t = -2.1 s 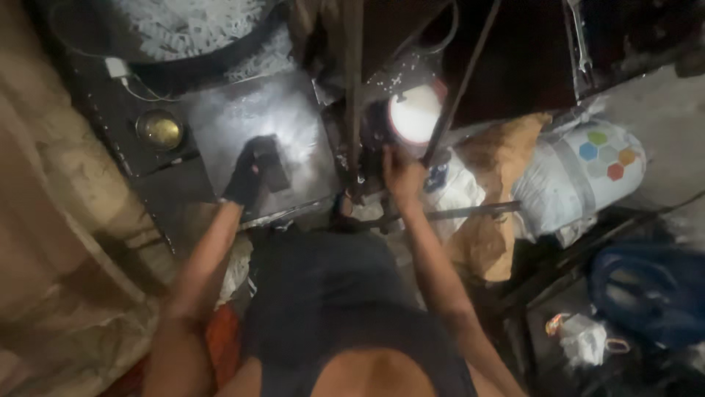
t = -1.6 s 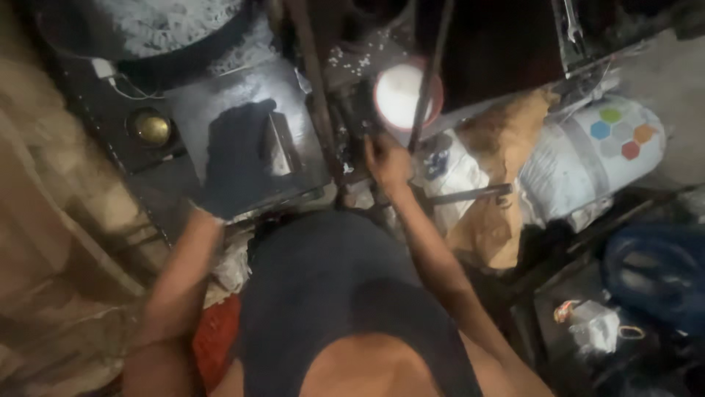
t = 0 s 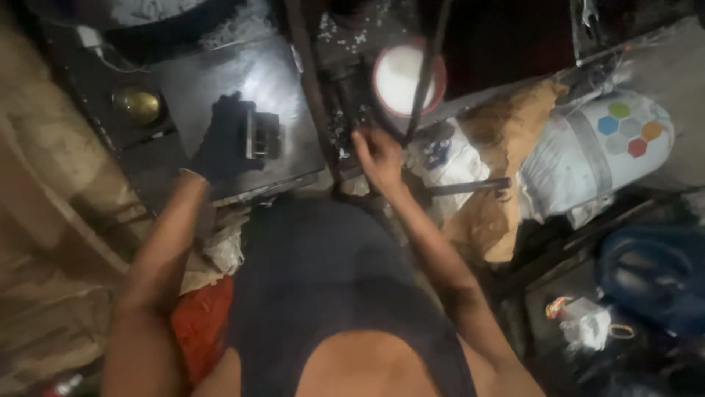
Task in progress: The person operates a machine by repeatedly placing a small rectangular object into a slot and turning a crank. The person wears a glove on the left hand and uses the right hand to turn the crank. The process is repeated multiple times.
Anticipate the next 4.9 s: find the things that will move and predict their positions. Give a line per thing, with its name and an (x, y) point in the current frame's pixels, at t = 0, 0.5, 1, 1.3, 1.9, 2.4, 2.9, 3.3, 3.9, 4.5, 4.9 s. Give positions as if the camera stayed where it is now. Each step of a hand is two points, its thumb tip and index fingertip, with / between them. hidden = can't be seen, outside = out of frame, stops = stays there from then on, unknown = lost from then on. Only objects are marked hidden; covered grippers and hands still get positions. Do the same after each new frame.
small rectangular metal mold: (262, 135) (243, 131) (251, 134) (243, 133) (230, 132) (239, 133) (239, 133) (239, 133) (241, 128) (270, 91) (295, 54)
left hand: (266, 161)/(253, 106) (223, 108)/(228, 108) (227, 109)/(232, 112) (220, 119)/(213, 108) (254, 140)/(224, 128) (276, 165)/(273, 164) (314, 69)/(308, 63) (291, 126)/(279, 112) (239, 138)/(227, 120) (281, 115)/(255, 81) (307, 73)/(281, 45)
right hand: (356, 135)/(358, 130) (250, 135)/(251, 141) (270, 145)/(269, 152) (286, 146)/(282, 150) (258, 117)/(221, 102) (280, 150)/(276, 141) (362, 127)/(365, 123) (342, 145)/(343, 139) (242, 129)/(265, 103) (366, 129)/(367, 121) (381, 122)/(385, 113)

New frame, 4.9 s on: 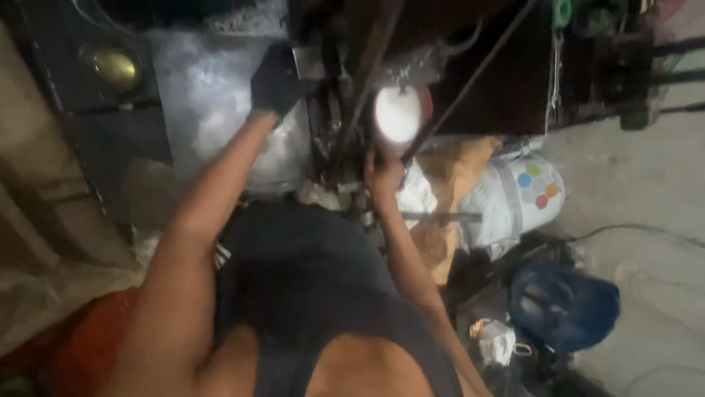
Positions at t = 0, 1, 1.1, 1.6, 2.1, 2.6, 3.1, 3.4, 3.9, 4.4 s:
small rectangular metal mold: (312, 63) hidden hidden hidden hidden hidden (329, 80) stops
metal crank bar: (363, 215) (358, 213) (354, 215) (344, 215) (355, 218) (351, 207) stops
machine lever with yellow knob: hidden hidden hidden hidden hidden hidden (686, 74) (679, 43) (687, 41) (682, 47)
left hand: (317, 83)/(293, 49) (269, 117)/(266, 125) (260, 134)/(267, 134) (288, 203)/(298, 199) (293, 233)/(281, 214) (286, 196)/(286, 181) (315, 131)/(322, 133) (324, 130)/(327, 129) stops
right hand: (373, 144)/(378, 137) (376, 199)/(384, 201) (384, 215)/(395, 201) (280, 213)/(284, 218) (487, 171)/(465, 184) (462, 160)/(465, 168) outside (702, 1)/outside outside outside/(698, 24)

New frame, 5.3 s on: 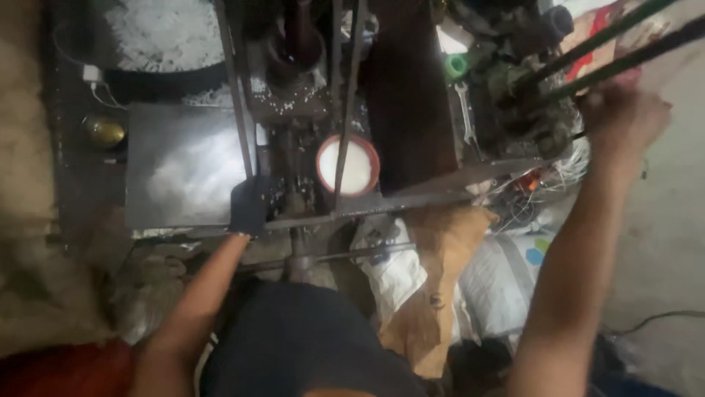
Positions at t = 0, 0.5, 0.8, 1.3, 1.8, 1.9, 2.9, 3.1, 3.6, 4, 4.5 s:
small rectangular metal mold: (262, 135) (262, 135) (262, 135) hidden hidden hidden hidden hidden (200, 152) (179, 175) (182, 171)
metal crank bar: (300, 261) (299, 261) (300, 265) (318, 273) (314, 272) (303, 270) (315, 275) stops
machine lever with yellow knob: (617, 110) (611, 140) (597, 119) hidden hidden hidden hidden hidden hidden hidden hidden
left hand: (262, 183)/(271, 181) (244, 244)/(246, 232) (232, 270)/(229, 252) (231, 280)/(232, 268) (241, 268)/(249, 266) (241, 250)/(252, 249) (277, 136)/(270, 118) (275, 139)/(266, 120) (211, 166)/(187, 139) (188, 193)/(160, 170) (205, 186)/(170, 170)
right hand: (609, 95)/(607, 107) (632, 124)/(616, 128) (563, 180)/(586, 170) (443, 234)/(429, 249) (238, 302)/(239, 304) (182, 292)/(180, 295) (314, 126)/(314, 129) (307, 131)/(308, 131) (293, 131)/(299, 129) (288, 131)/(300, 129) (339, 141)/(348, 137)

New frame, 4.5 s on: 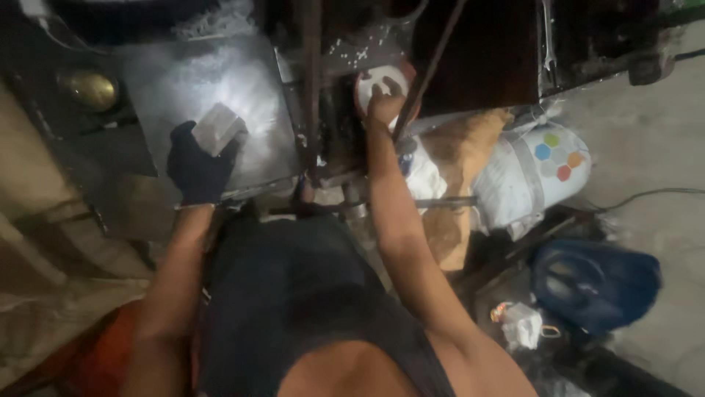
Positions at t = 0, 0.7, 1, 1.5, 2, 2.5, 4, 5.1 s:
small rectangular metal mold: (218, 129) (214, 131) (212, 130) (212, 130) (212, 130) (212, 142) (258, 140) (225, 137)
dark metal mold insert: hidden (233, 145) (254, 163) hidden hidden hidden hidden hidden
left hand: (241, 139)/(195, 125) (202, 184)/(200, 176) (230, 194)/(216, 173) (276, 123)/(267, 101) (293, 75)/(291, 63) (231, 150)/(222, 125) (258, 150)/(259, 120) (204, 121)/(201, 110)
right hand: (383, 65)/(391, 57) (209, 161)/(241, 102) (233, 177)/(256, 118) (338, 144)/(339, 137) (342, 140)/(348, 137) (358, 136)/(361, 126) (343, 136)/(347, 135) (241, 150)/(241, 156)

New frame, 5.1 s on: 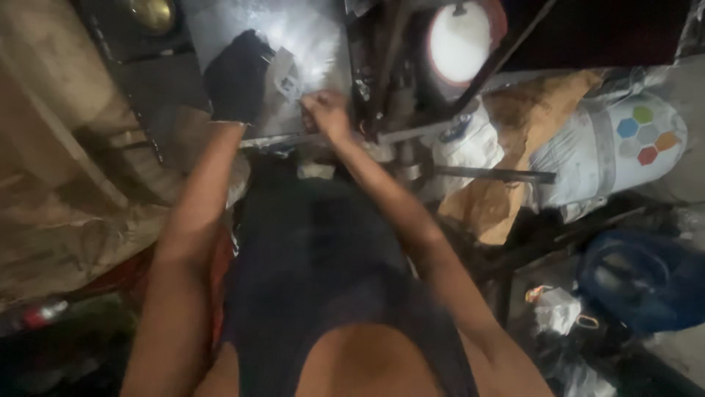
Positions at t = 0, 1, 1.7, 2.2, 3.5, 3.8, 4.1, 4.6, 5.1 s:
small rectangular metal mold: (283, 73) (265, 69) (272, 69) (272, 69) (308, 27) outside outside hidden hidden
left hand: (264, 52)/(261, 39) (280, 80)/(252, 63) (356, 44)/(343, 19) (347, 42)/(338, 19) (312, 62)/(288, 14) (356, 18)/outside (355, 5)/outside outside (310, 92)/(311, 86)
right hand: (297, 89)/(296, 96) (281, 52)/(255, 35) (414, 80)/(417, 76) (406, 91)/(408, 86) (411, 90)/(408, 97) (429, 77)/(435, 73) (430, 80)/(433, 90) (424, 79)/(428, 90) (428, 159)/(438, 151)

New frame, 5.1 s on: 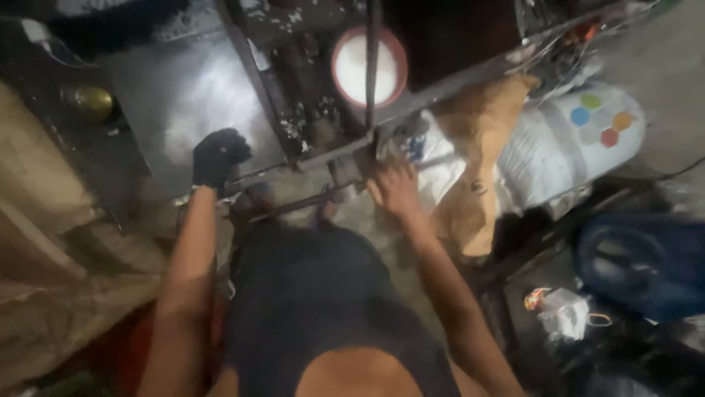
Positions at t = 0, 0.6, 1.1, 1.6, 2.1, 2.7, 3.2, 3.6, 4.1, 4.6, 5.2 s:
left hand: (240, 140)/(240, 135) (294, 213)/(300, 205) (270, 251)/(263, 242) (287, 154)/(285, 138) (282, 117)/(291, 116) (282, 112)/(290, 110) (286, 112)/(293, 114) (285, 112)/(295, 117) (284, 114)/(286, 107) (284, 109)/(289, 101) (289, 112)/(301, 114)
right hand: (366, 179)/(375, 170) (352, 167)/(347, 177) (473, 107)/(464, 130) (461, 105)/(466, 108) outside outside outside outside outside outside outside

